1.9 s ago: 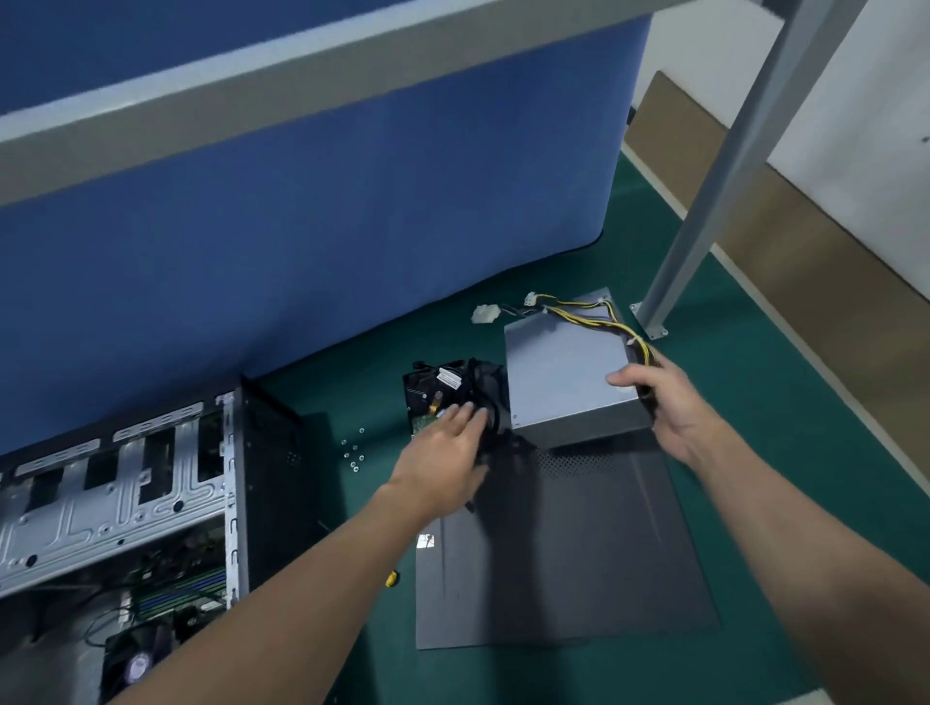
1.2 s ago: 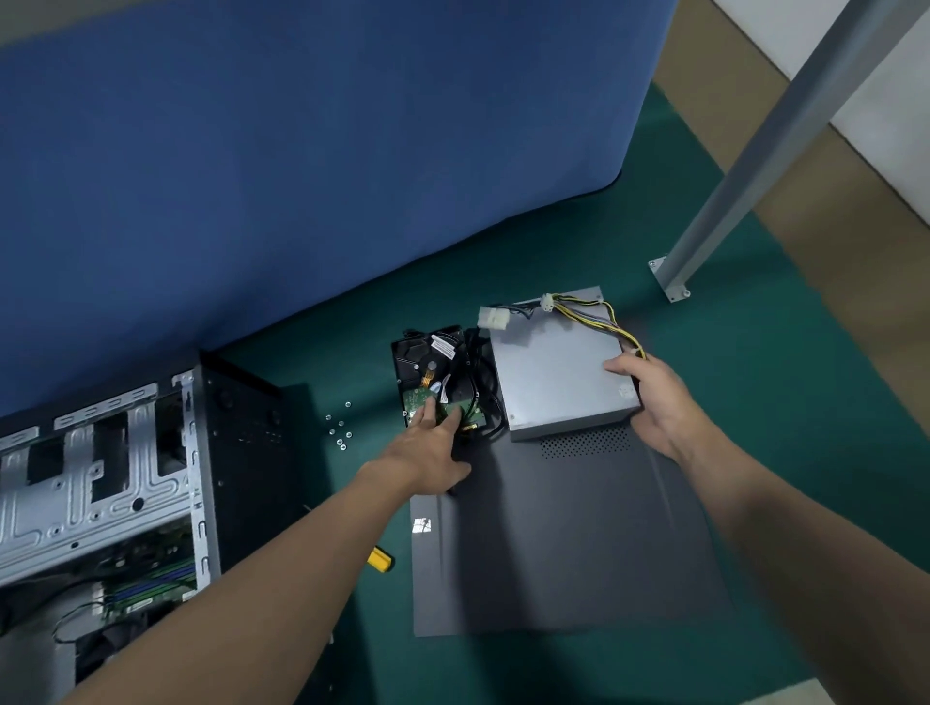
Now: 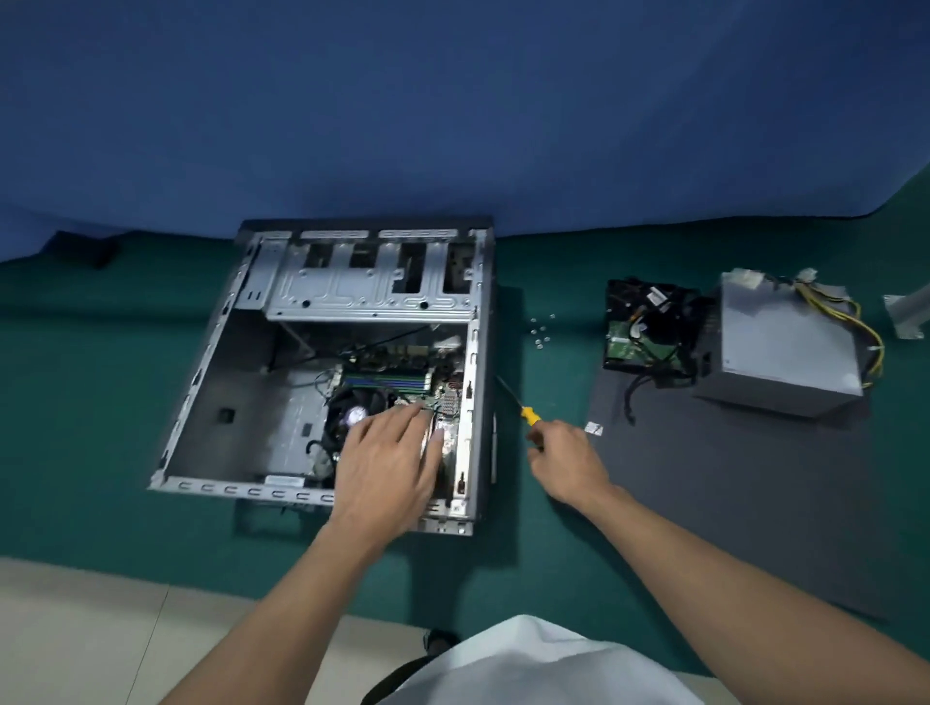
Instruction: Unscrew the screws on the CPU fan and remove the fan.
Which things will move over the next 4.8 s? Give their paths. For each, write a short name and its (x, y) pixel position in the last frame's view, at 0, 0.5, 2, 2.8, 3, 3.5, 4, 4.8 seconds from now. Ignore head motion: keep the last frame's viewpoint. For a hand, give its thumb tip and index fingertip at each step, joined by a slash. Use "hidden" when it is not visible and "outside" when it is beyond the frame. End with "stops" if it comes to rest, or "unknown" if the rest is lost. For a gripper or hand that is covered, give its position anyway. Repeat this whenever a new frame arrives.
yellow-handled screwdriver: (530, 416) (529, 415) (402, 352) (408, 357) (408, 359) (399, 369) (399, 366) (382, 377)
left hand: (437, 432)/(426, 429) (407, 456)/(394, 471) (373, 410)/(354, 381) (402, 432)/(383, 399) (403, 432)/(385, 397) (413, 439)/(394, 393) (401, 454)/(399, 369) (408, 444)/(400, 373)
right hand: (535, 447)/(530, 435) (534, 435)/(542, 422) (383, 328)/(401, 337) (385, 330)/(404, 337) (386, 332)/(405, 337) (373, 349)/(393, 349) (375, 345)/(395, 345) (368, 358)/(374, 364)

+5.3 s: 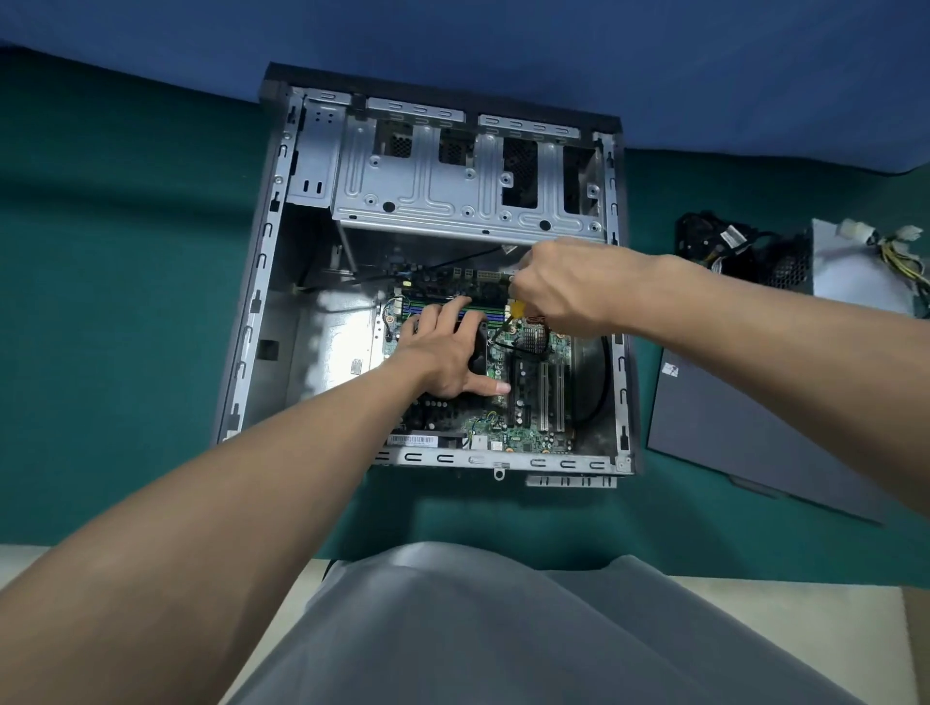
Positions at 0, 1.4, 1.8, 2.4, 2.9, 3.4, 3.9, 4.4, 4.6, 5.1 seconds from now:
yellow-handled screwdriver: (516, 308) (509, 309) (513, 309) (503, 325) (511, 314) (505, 327) (507, 321) (519, 322) (516, 321) (512, 317)
right hand: (534, 287)/(553, 304) (511, 287)/(526, 292) (502, 282)/(527, 313) (496, 305)/(519, 321) (514, 293)/(537, 304) (492, 309)/(509, 309) (512, 295)/(531, 301) (522, 312)/(526, 323) (518, 301)/(525, 307) (490, 289)/(509, 301)

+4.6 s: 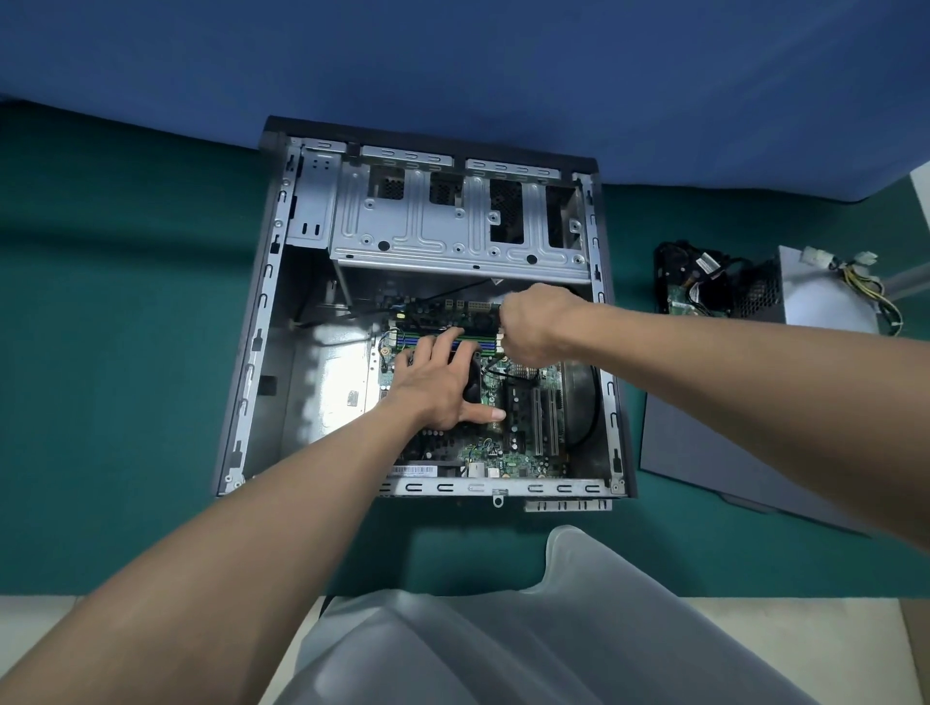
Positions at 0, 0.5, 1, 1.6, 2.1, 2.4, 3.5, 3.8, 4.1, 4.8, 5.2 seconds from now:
yellow-handled screwdriver: (509, 350) (504, 346) (502, 351) (502, 348) (496, 350) (495, 348) (487, 359) (499, 350) (500, 356) stops
right hand: (509, 332)/(517, 337) (483, 320)/(501, 332) (493, 318)/(504, 330) (508, 329)/(518, 339) (464, 329)/(496, 347) (499, 326)/(513, 343) (467, 348)/(492, 349) (480, 328)/(504, 344) (503, 333)/(510, 338) (506, 342)/(507, 344) (476, 338)/(504, 339)

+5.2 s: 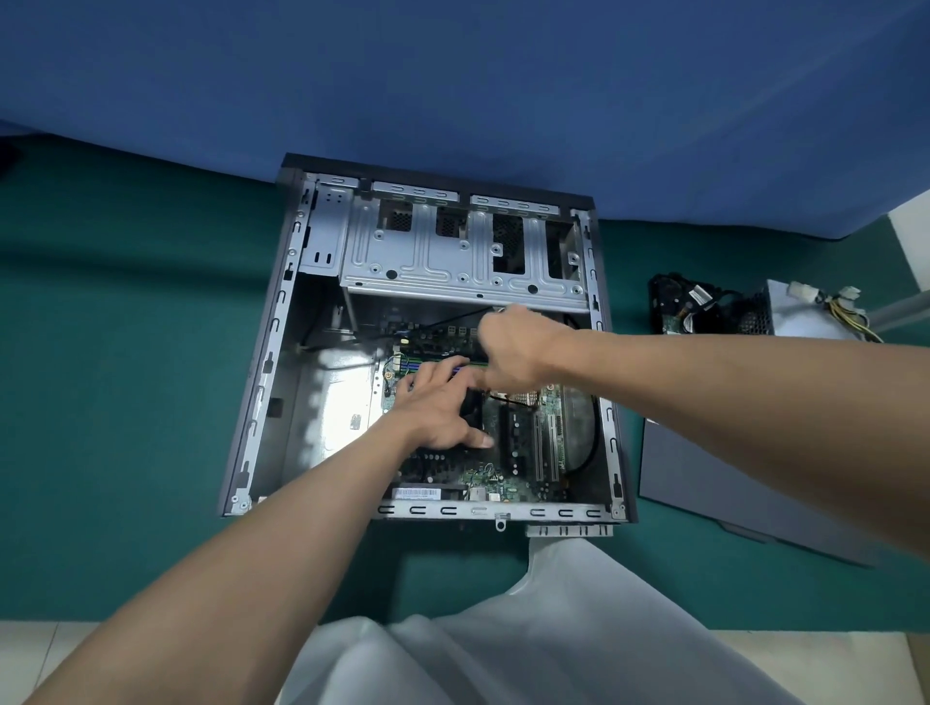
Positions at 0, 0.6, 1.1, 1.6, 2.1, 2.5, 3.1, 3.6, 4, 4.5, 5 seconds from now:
yellow-handled screwdriver: (498, 382) (497, 392) (508, 376) (519, 372) (506, 380) (516, 376) (512, 375) (497, 385) (516, 376) (491, 380) (491, 381)
right hand: (479, 364)/(507, 365) (482, 369)/(497, 368) (512, 359)/(525, 368) (507, 359)/(514, 374) (502, 369)/(530, 373) (514, 358)/(512, 366) (501, 360)/(517, 373) (491, 369)/(516, 372) (510, 358)/(515, 372) (472, 358)/(492, 359) (489, 366)/(522, 364)

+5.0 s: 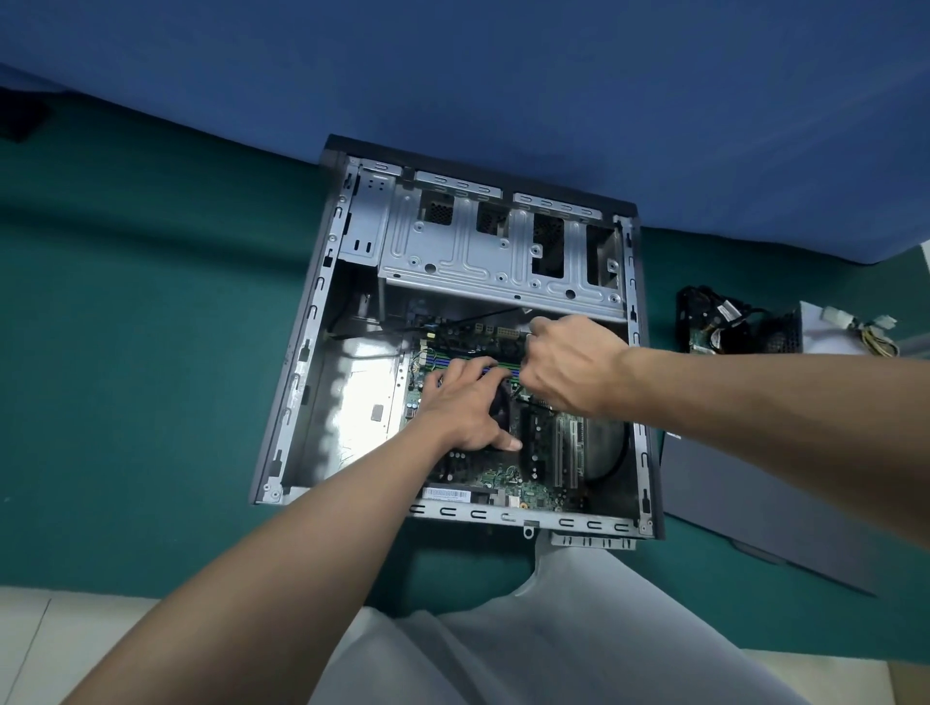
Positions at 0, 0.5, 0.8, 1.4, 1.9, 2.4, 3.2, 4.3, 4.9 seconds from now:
yellow-handled screwdriver: (527, 387) (547, 383) (532, 389) (542, 385) (553, 379) (535, 380) (538, 381) (539, 387) (551, 392)
right hand: (525, 370)/(562, 372) (548, 366)/(555, 384) (525, 386)/(557, 383) (548, 369)/(564, 382) (552, 371)/(553, 390) (529, 364)/(551, 367) (514, 359)/(539, 368) (541, 366)/(560, 373) (552, 375)/(548, 389)

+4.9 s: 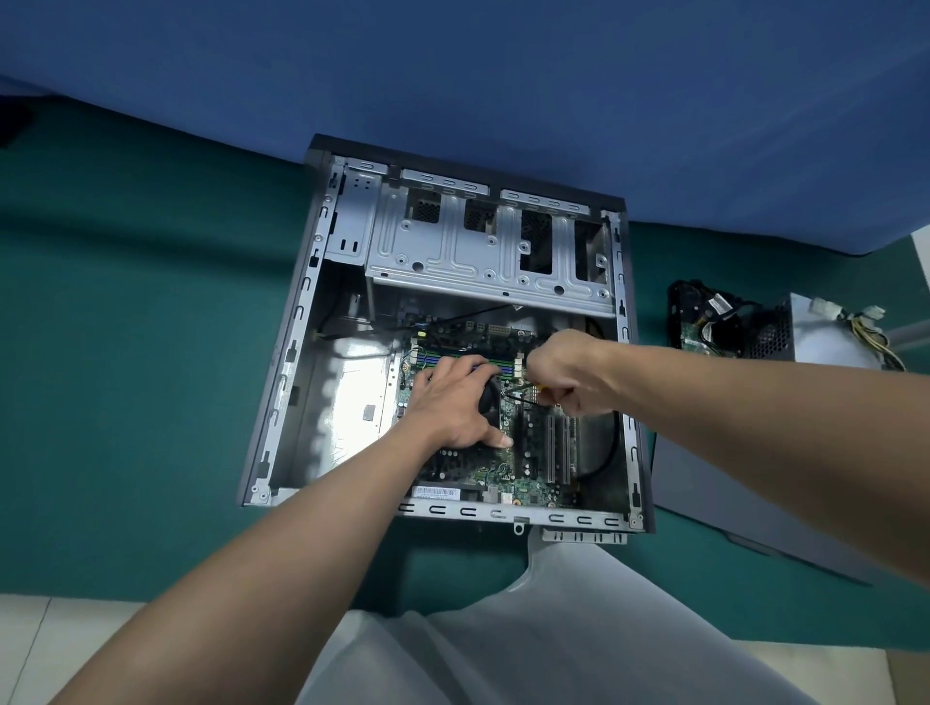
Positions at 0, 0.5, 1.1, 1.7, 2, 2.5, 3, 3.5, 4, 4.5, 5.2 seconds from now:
yellow-handled screwdriver: (541, 388) (533, 386) (529, 383) (518, 394) (523, 383) (515, 388) (531, 385) (521, 379) (519, 381) (524, 385) (535, 385)
right hand: (542, 371)/(537, 385) (520, 373)/(532, 386) (524, 378)/(540, 373) (512, 395)/(529, 397) (516, 357)/(532, 372) (504, 387)/(514, 381) (527, 374)/(523, 386) (494, 352)/(519, 372) (529, 364)/(545, 371) (525, 371)/(526, 386) (533, 373)/(535, 390)

